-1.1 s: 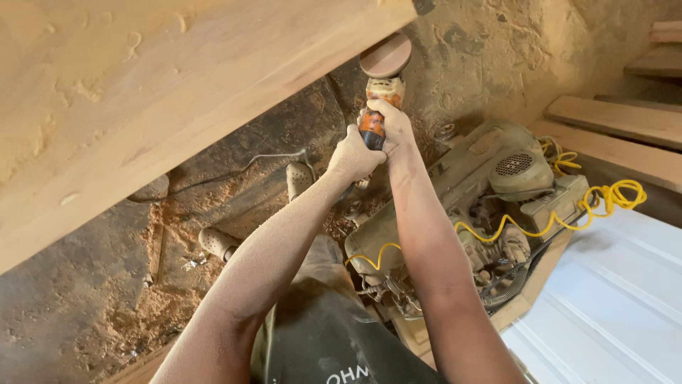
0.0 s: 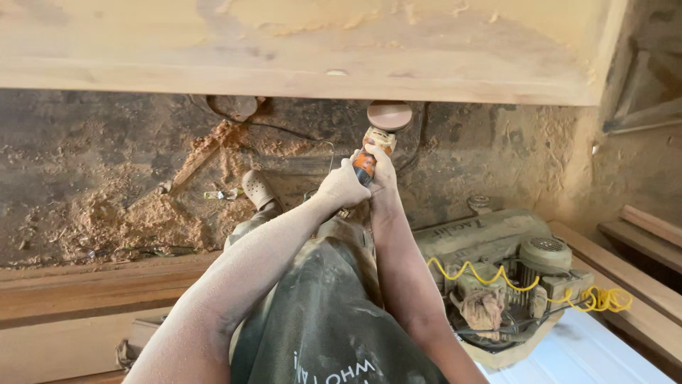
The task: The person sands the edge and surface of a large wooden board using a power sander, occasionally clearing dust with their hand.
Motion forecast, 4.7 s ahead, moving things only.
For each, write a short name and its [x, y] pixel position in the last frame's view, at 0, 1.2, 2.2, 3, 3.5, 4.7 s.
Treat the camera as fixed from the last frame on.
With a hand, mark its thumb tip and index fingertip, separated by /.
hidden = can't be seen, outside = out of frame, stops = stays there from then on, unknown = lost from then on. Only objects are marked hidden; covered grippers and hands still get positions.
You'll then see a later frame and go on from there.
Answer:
orange power sander with round disc: [377, 144] [52, 139] outside outside outside outside
left hand: [363, 191]/[346, 167] [39, 204]/[41, 174] outside outside outside outside
right hand: [368, 147]/[367, 140] [69, 139]/[69, 143] outside outside outside outside

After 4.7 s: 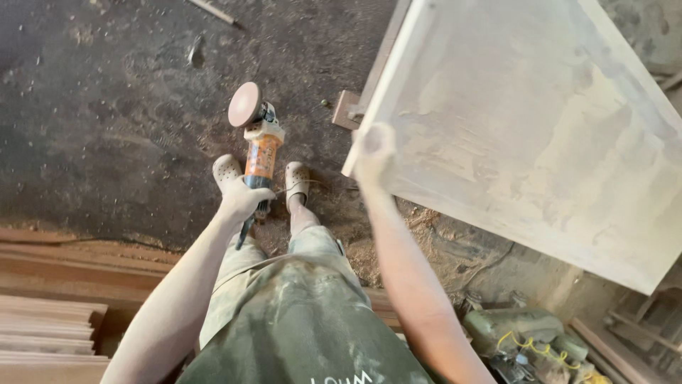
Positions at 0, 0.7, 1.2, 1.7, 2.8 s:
orange power sander with round disc: [261, 144] [189, 126] [192, 111] [193, 119] [330, 223]
left hand: [272, 194]/[265, 185] [207, 151]/[189, 154] [207, 135]/[192, 134] [211, 138]/[189, 137] [414, 230]/[435, 188]
right hand: [352, 133]/[368, 126] [376, 138]/[409, 113] unknown

